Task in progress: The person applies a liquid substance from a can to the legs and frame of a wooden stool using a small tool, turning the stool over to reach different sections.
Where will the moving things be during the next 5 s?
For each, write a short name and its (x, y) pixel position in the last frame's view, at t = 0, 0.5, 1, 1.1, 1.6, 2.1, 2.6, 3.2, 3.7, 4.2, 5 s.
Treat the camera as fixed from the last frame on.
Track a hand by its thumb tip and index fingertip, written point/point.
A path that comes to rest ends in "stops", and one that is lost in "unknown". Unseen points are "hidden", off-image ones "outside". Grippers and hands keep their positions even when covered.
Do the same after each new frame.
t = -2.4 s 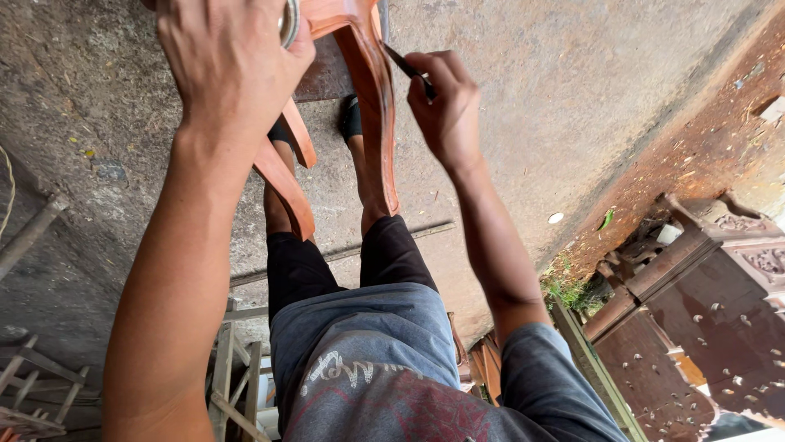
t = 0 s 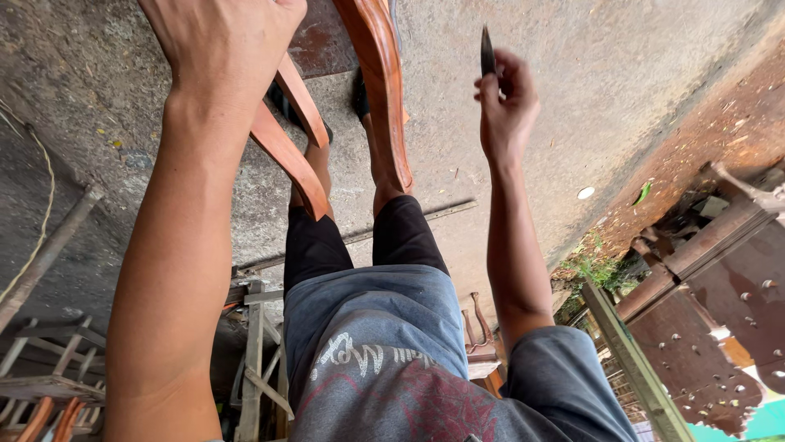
small tin can with yellow and white label: hidden hidden (408, 67) (382, 104) (336, 122) (321, 111) (320, 113) (316, 110) stops
small dark metal blade tool: (488, 61) (462, 134) (471, 168) (475, 168) (456, 136) (434, 164) (427, 155) hidden hidden hidden (538, 68)
right hand: (492, 75)/(493, 56) (462, 146)/(464, 131) (472, 177)/(475, 164) (477, 177)/(480, 164) (447, 132)/(449, 123) (438, 166)/(433, 155) (432, 159)/(429, 149) (472, 123)/(460, 109) (490, 48)/(474, 35) (491, 45)/(474, 31) (495, 56)/(474, 34)

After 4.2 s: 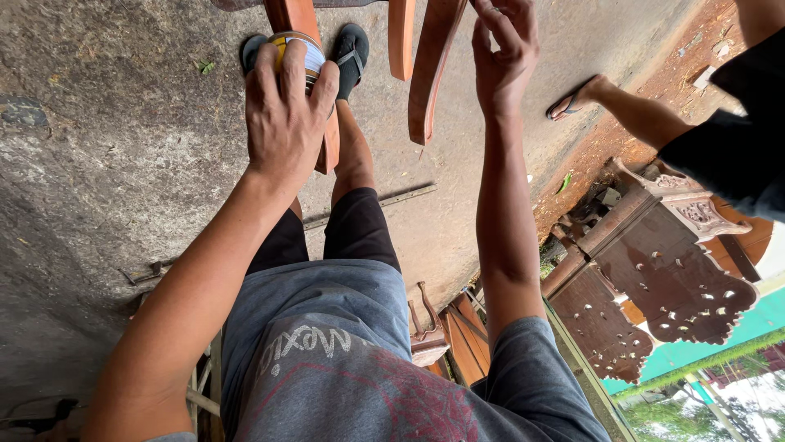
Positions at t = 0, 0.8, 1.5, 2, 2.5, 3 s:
small dark metal blade tool: hidden (535, 42) (491, 53) (429, 71) (428, 154) (424, 185)
left hand: (315, 94)/(322, 66) (311, 93)/(321, 67) (313, 94)/(321, 65) (310, 86)/(320, 61) (306, 85)/(313, 62) (312, 89)/(319, 48)
right hand: (484, 17)/outside (492, 27)/outside (489, 40)/(473, 25) (441, 73)/(438, 71) (427, 158)/(424, 149) (417, 184)/(412, 174)

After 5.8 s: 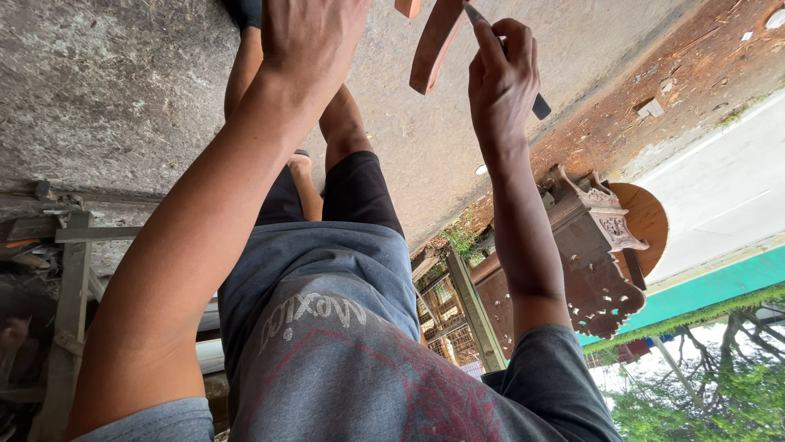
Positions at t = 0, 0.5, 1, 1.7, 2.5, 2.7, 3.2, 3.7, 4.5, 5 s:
small tin can with yellow and white label: hidden hidden outside (467, 144) (457, 135) (455, 135) (460, 136) (408, 153) (303, 83) (298, 123)
small dark metal blade tool: (503, 55) (495, 59) (441, 134) (478, 169) (480, 163) (479, 164) (483, 165) (438, 155) outside outside
right hand: (489, 41)/(476, 22) (498, 74)/(494, 53) (439, 148)/(439, 134) (470, 174)/(450, 140) (467, 158)/(456, 137) (466, 157)/(456, 136) (468, 158)/(459, 133) (417, 184)/(409, 133) (405, 6)/outside outside

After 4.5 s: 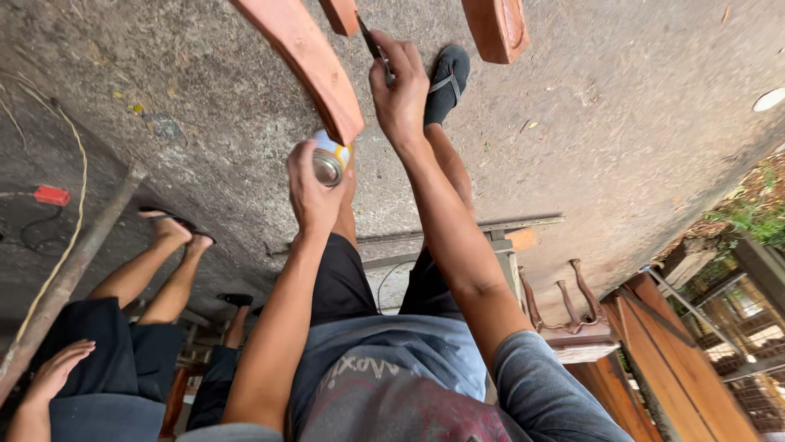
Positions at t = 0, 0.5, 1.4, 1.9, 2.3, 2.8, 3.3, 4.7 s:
reddish wooden stool: (337, 18) (337, 18) (337, 18) (337, 18) (337, 18) (337, 18) outside outside
small tin can with yellow and white label: (328, 158) (341, 187) (346, 182) (348, 181) (372, 192) (488, 207) (528, 213) (524, 209)
small dark metal blade tool: (374, 49) (374, 35) (375, 39) (383, 50) (426, 124) (518, 205) (563, 232) (575, 231)
left hand: (352, 180)/(315, 149) (361, 204)/(324, 175) (364, 198)/(333, 165) (364, 197)/(334, 164) (388, 210)/(355, 172) (499, 236)/(483, 187) outside (206, 65)/(227, 21)
right hand: (381, 62)/(378, 35) (375, 43)/(372, 17) (372, 51)/(371, 23) (375, 47)/(373, 23) (426, 126)/(426, 120) (493, 218)/(500, 176) (544, 225)/(550, 197) (549, 248)/(562, 176)

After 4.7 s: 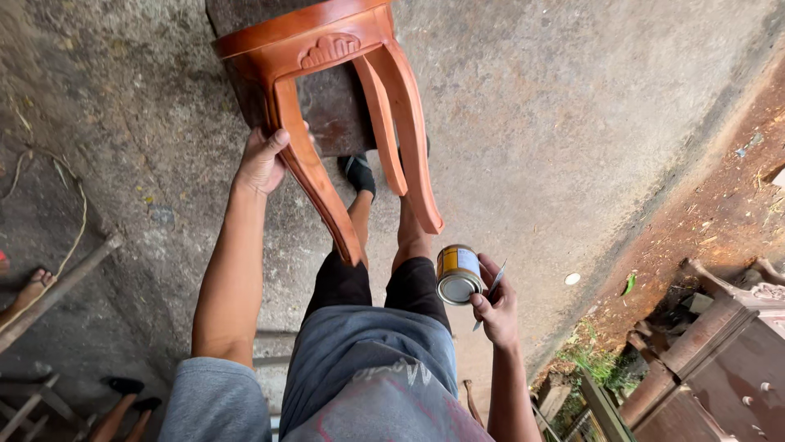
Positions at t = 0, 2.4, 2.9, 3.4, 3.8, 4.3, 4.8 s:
reddish wooden stool: (334, 98) hidden (359, 155) stops
small tin can with yellow and white label: (459, 274) (387, 241) (372, 206) (400, 194) (404, 183) stops
small dark metal blade tool: (491, 292) (423, 242) (403, 204) (413, 108) (413, 85) (418, 84) (423, 83)
right hand: (474, 298)/(483, 258) (394, 255)/(414, 219) (383, 228)/(395, 188) (408, 100)/(394, 102) (405, 79)/(388, 91) (412, 83)/(387, 93) (415, 82)/(392, 92)

